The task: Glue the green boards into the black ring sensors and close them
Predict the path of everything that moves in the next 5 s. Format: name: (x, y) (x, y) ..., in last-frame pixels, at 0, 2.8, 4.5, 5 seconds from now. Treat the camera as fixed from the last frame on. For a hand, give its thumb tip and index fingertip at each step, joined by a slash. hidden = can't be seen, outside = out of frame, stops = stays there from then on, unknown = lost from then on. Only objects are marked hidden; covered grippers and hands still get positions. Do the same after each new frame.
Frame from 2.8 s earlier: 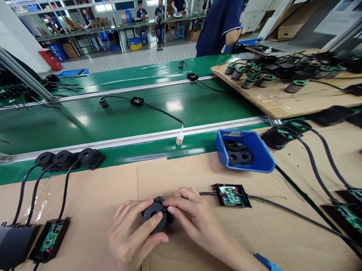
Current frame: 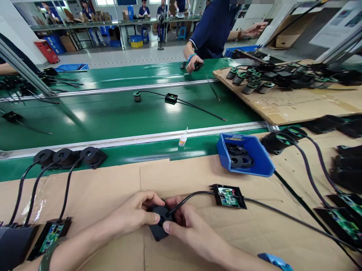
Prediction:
black ring sensor with cabled circuit box: (160, 222) (158, 223) hidden (158, 205)
black ring cover: (160, 216) (157, 220) hidden (157, 204)
right hand: (166, 226)/(163, 208) (150, 204)/(153, 205) unknown

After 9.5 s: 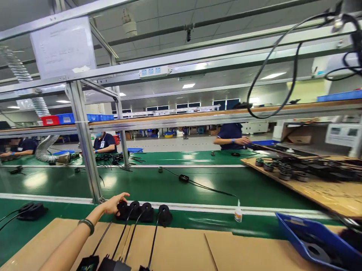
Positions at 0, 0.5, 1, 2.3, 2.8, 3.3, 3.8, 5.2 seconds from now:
black ring sensor with cabled circuit box: (359, 234) (359, 234) (359, 234) outside outside outside outside outside
small white glue bottle: (238, 213) (238, 213) (238, 213) (238, 213) (245, 213) outside outside outside

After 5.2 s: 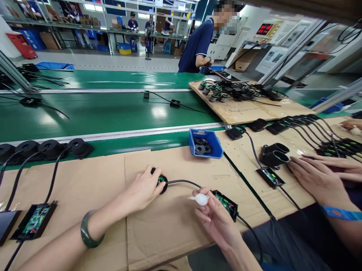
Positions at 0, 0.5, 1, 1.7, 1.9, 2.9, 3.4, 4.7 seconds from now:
small white glue bottle: (201, 199) (194, 186) (194, 178) (193, 193) (187, 193) (180, 192) (181, 189) (179, 192)
left hand: (162, 181)/(163, 179) (163, 184)/(163, 180) (166, 184)/(165, 183) (168, 185)/(165, 186) stops
right hand: (207, 197)/(201, 193) (201, 179)/(194, 177) (200, 172)/(192, 167) (189, 198)/(192, 184) (183, 200)/(186, 185) (177, 196)/(176, 185) (177, 192)/(178, 183) (175, 194)/(174, 185)

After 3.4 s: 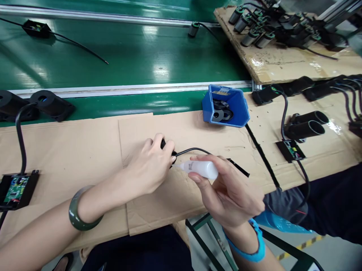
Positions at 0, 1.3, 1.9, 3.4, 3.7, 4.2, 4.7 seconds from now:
black ring sensor with cabled circuit box: (169, 154) (169, 154) (168, 153) (165, 183) (165, 182) (157, 168) (153, 165)
small white glue bottle: (200, 169) (195, 173) (219, 162) (207, 200) (203, 198) (283, 117) (179, 91)
left hand: (171, 156)/(168, 158) (173, 156)/(169, 159) (170, 153)/(168, 152) (182, 207)/(171, 173) (183, 208)/(171, 173) (164, 180)/(163, 159) (159, 184)/(158, 149)
right hand: (190, 170)/(194, 159) (187, 172)/(189, 162) (206, 162)/(215, 151) (189, 188)/(194, 178) (189, 191)/(194, 176) (254, 125)/(248, 122) (169, 87)/(170, 87)

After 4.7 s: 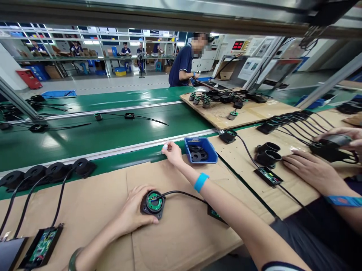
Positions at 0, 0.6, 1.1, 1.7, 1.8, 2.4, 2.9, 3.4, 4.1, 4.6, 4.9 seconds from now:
black ring cover: hidden (196, 147) (198, 146) (144, 191) (145, 198) (144, 214) (153, 203) (154, 204) stops
left hand: (161, 223)/(157, 191) (136, 197)/(140, 181) (149, 188)/(152, 179) (147, 197)/(150, 185) (148, 203)/(153, 191) (150, 220)/(150, 201) (156, 213)/(160, 204) (157, 216)/(160, 209) (152, 212)/(159, 209) (156, 214)/(162, 210) (159, 216)/(162, 211)
right hand: (161, 144)/(161, 144) (191, 145)/(192, 143) (194, 144)/(192, 149) (168, 205)/(165, 194) (170, 204)/(165, 199) (168, 209)/(165, 216) (167, 206)/(164, 212) (166, 205)/(166, 213) (166, 209)/(164, 213) (166, 209)/(164, 214) (172, 208)/(168, 212)

